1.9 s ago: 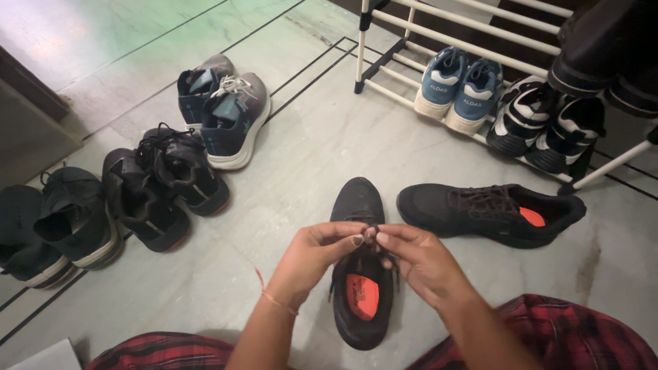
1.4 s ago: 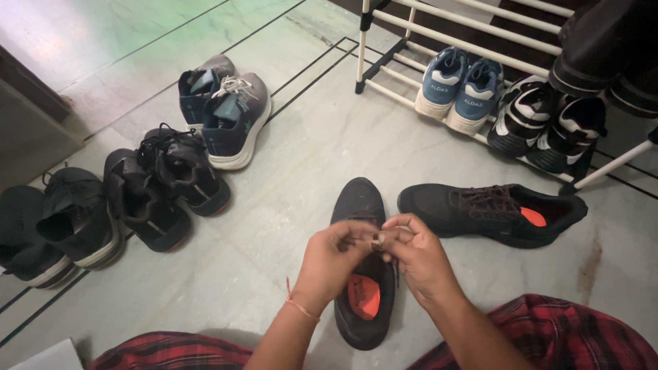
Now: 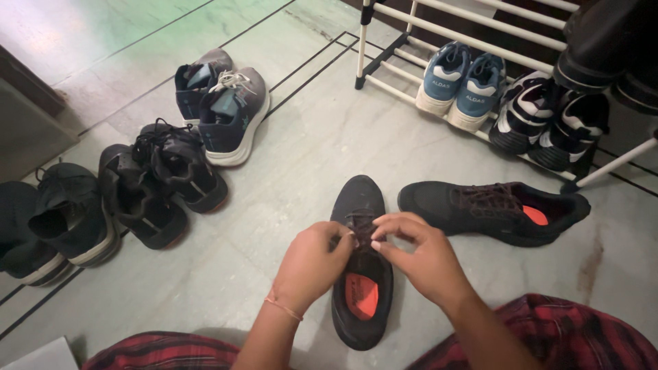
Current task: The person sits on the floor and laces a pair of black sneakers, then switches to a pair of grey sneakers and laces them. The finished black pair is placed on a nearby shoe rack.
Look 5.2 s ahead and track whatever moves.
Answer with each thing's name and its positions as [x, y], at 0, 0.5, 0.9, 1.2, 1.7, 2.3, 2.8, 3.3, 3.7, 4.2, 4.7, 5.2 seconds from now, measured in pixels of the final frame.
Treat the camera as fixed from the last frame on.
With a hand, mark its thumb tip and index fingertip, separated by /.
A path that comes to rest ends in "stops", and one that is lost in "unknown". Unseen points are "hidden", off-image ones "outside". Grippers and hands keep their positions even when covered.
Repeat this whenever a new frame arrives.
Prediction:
black sneaker with orange insole: [361, 263] [360, 265] [359, 265] [360, 265] [362, 263] [361, 262] [358, 255] [353, 252] [359, 241] [360, 234] [362, 223] [360, 218]
black sneaker with orange insole: [493, 212] [493, 212] [493, 212] [493, 212] [493, 212] [493, 212] [493, 212] [498, 210] [449, 239] [421, 252] [425, 232] [418, 225]
left hand: [348, 237]/[349, 241] [362, 250]/[369, 249] [352, 244]/[351, 243] [357, 245]/[355, 245] [357, 236]/[358, 235] [347, 229]/[348, 235] [352, 258]/[322, 218] [337, 257]/[322, 256] [346, 273]/[341, 269] [347, 266]/[344, 252] [347, 262]/[344, 246] [346, 244]/[334, 236]
right hand: [376, 248]/[376, 239] [371, 242]/[366, 234] [368, 247]/[366, 222] [378, 246]/[361, 231] [378, 238]/[378, 233] [388, 244]/[398, 247] [378, 266]/[399, 251] [501, 231]/[527, 193] [427, 250]/[441, 242] [398, 325]/[404, 271] [378, 309]/[369, 261] [380, 281]/[377, 271]

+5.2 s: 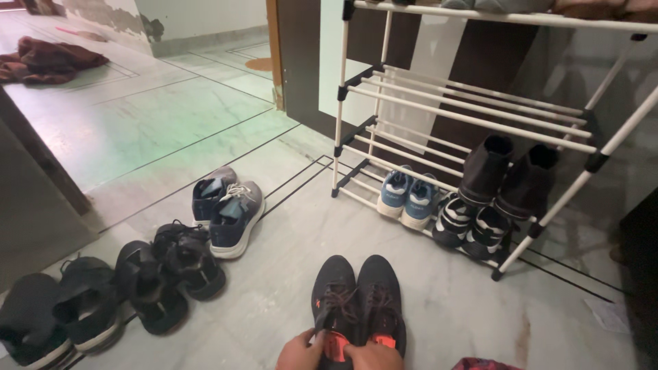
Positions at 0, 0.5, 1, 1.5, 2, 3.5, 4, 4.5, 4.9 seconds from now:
black sneaker with orange insole: [335, 310] [365, 242] [405, 159] [405, 148] [405, 134] [403, 141] stops
black sneaker with orange insole: [380, 310] [414, 253] [443, 165] [441, 149] [442, 138] [435, 152] stops
grey and navy sneaker: [210, 194] [210, 194] [210, 194] [210, 194] [210, 194] [202, 187] [228, 197] [283, 256] [291, 302]
grey and navy sneaker: [235, 219] [235, 219] [235, 219] [235, 219] [235, 219] [234, 216] [265, 233] [340, 282] [352, 327]
white shoelace: [239, 191] [239, 191] [239, 191] [239, 191] [239, 191] [231, 195] [259, 209] [293, 253] [330, 302]
left hand: [324, 331]/[314, 326] [311, 309]/[310, 310] [322, 316]/[313, 304] unknown
right hand: [353, 362]/[350, 355] [377, 279]/[397, 239] [401, 176]/[418, 149] [396, 157]/[412, 140] [396, 143]/[414, 113] [338, 314]/[338, 294] [336, 322]/[338, 300] [355, 337]/[356, 308] outside/[343, 346]

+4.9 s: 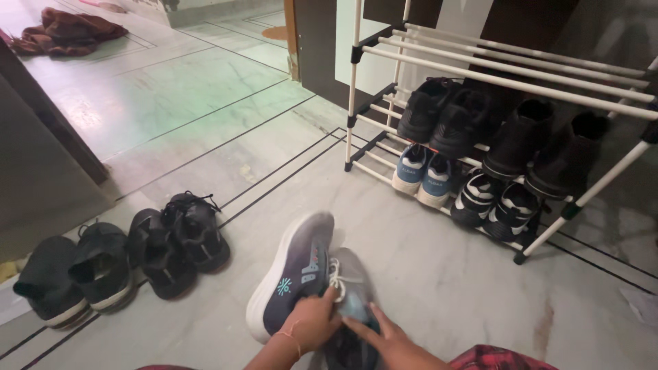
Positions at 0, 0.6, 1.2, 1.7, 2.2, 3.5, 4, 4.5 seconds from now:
grey and navy sneaker: [293, 275] [286, 276] [280, 277] [280, 277] [280, 277] [280, 277] [280, 277] [264, 272]
grey and navy sneaker: [351, 306] [366, 311] [395, 299] stops
white shoelace: [337, 277] [344, 280] [332, 284] [357, 282] [351, 296] [353, 299] [433, 272] [547, 287]
white shoelace: hidden [322, 288] [314, 278] [324, 277] [285, 276] [244, 269] [244, 259] [244, 259]
left hand: [339, 318]/[334, 295] [286, 314]/[278, 299] [310, 295]/[302, 280] [327, 296]/[323, 297] [257, 249]/[267, 254] [289, 274]/[296, 250] [346, 312]/[339, 306] [285, 274]/[285, 275]
right hand: [382, 355]/[349, 322] [363, 369]/[362, 327] [392, 318]/[390, 310] [410, 283]/[417, 260] [383, 302]/[375, 297] [352, 332]/[350, 325] [492, 259]/[491, 256] [593, 282]/[598, 282]

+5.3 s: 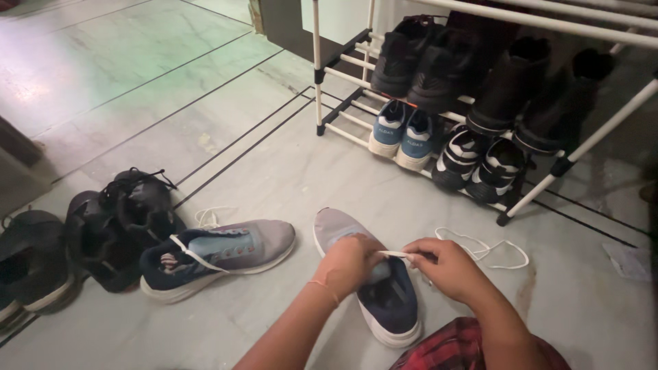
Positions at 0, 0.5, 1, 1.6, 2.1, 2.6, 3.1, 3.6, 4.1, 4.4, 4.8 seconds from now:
grey and navy sneaker: [370, 277] [364, 274] [326, 305] [322, 296] stops
white shoelace: [468, 250] [469, 248] [475, 256] [453, 246] stops
left hand: [381, 257]/[386, 253] [349, 274]/[331, 237] [307, 298]/[306, 275] [329, 291]/[320, 272] [330, 287]/[325, 266] [332, 287]/[324, 261] [331, 287]/[325, 263] [331, 284]/[326, 262] [333, 287]/[328, 263] stops
right hand: [410, 260]/[404, 257] [407, 240]/[402, 239] [371, 265]/[368, 263] [345, 268]/[343, 270] [344, 275]/[344, 276] [346, 269]/[346, 269] [344, 268]/[344, 267] [343, 270]/[341, 266] [340, 270]/[341, 268] [341, 272]/[341, 269] [343, 276]/[342, 273]

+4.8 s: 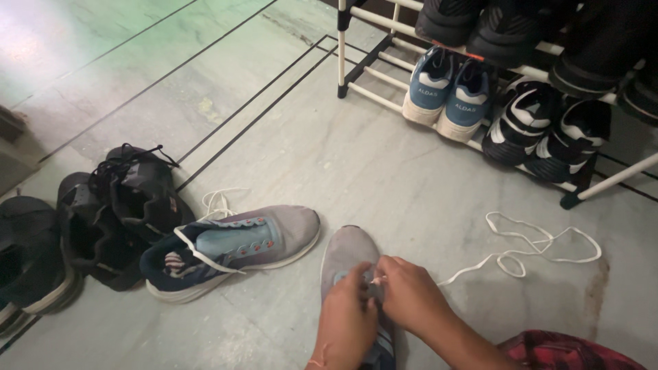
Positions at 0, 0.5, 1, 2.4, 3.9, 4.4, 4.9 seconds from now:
grey and navy sneaker: [357, 296] [355, 295] [361, 299] [354, 316] [370, 319] [372, 310] [366, 314]
white shoelace: [522, 249] [520, 245] [523, 248] [524, 261] [489, 275] [485, 267] [432, 282]
left hand: [369, 299]/[365, 261] [370, 299]/[362, 257] [356, 287]/[360, 266] [349, 288]/[351, 266] [356, 301]/[354, 285] [357, 286]/[356, 280] [259, 331]/[259, 324]
right hand: [381, 279]/[380, 275] [376, 278]/[379, 276] [378, 278]/[371, 276] [376, 320]/[378, 289] [389, 323]/[396, 297] [402, 320]/[399, 291] [401, 320]/[400, 306]

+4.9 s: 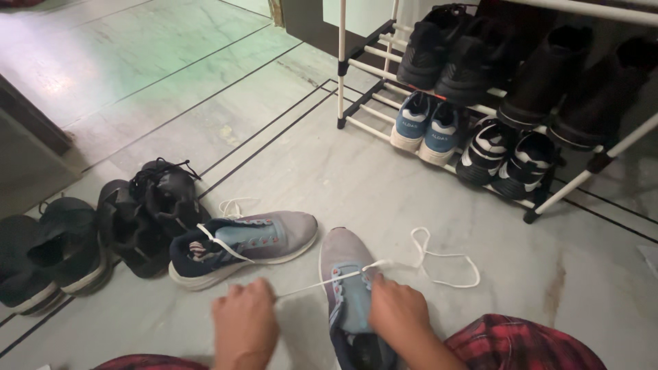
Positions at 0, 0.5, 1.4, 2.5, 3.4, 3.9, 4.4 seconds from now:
grey and navy sneaker: [354, 296] [356, 298] [352, 290] [346, 285] [352, 286] [353, 282] [372, 274]
white shoelace: [406, 264] [372, 266] [348, 270] [331, 286] [277, 290] [249, 291] [250, 289]
left hand: [265, 301]/[264, 296] [245, 311]/[250, 302] [328, 284]/[331, 273] [321, 265]/[323, 257] [172, 306]/[159, 286] [324, 262]/[328, 252] [335, 268]/[334, 262]
right hand: [383, 301]/[382, 290] [367, 287]/[381, 283] [367, 254]/[371, 262] [340, 325]/[348, 331] [365, 283]/[368, 266] [374, 291]/[379, 269] [390, 256]/[379, 246]

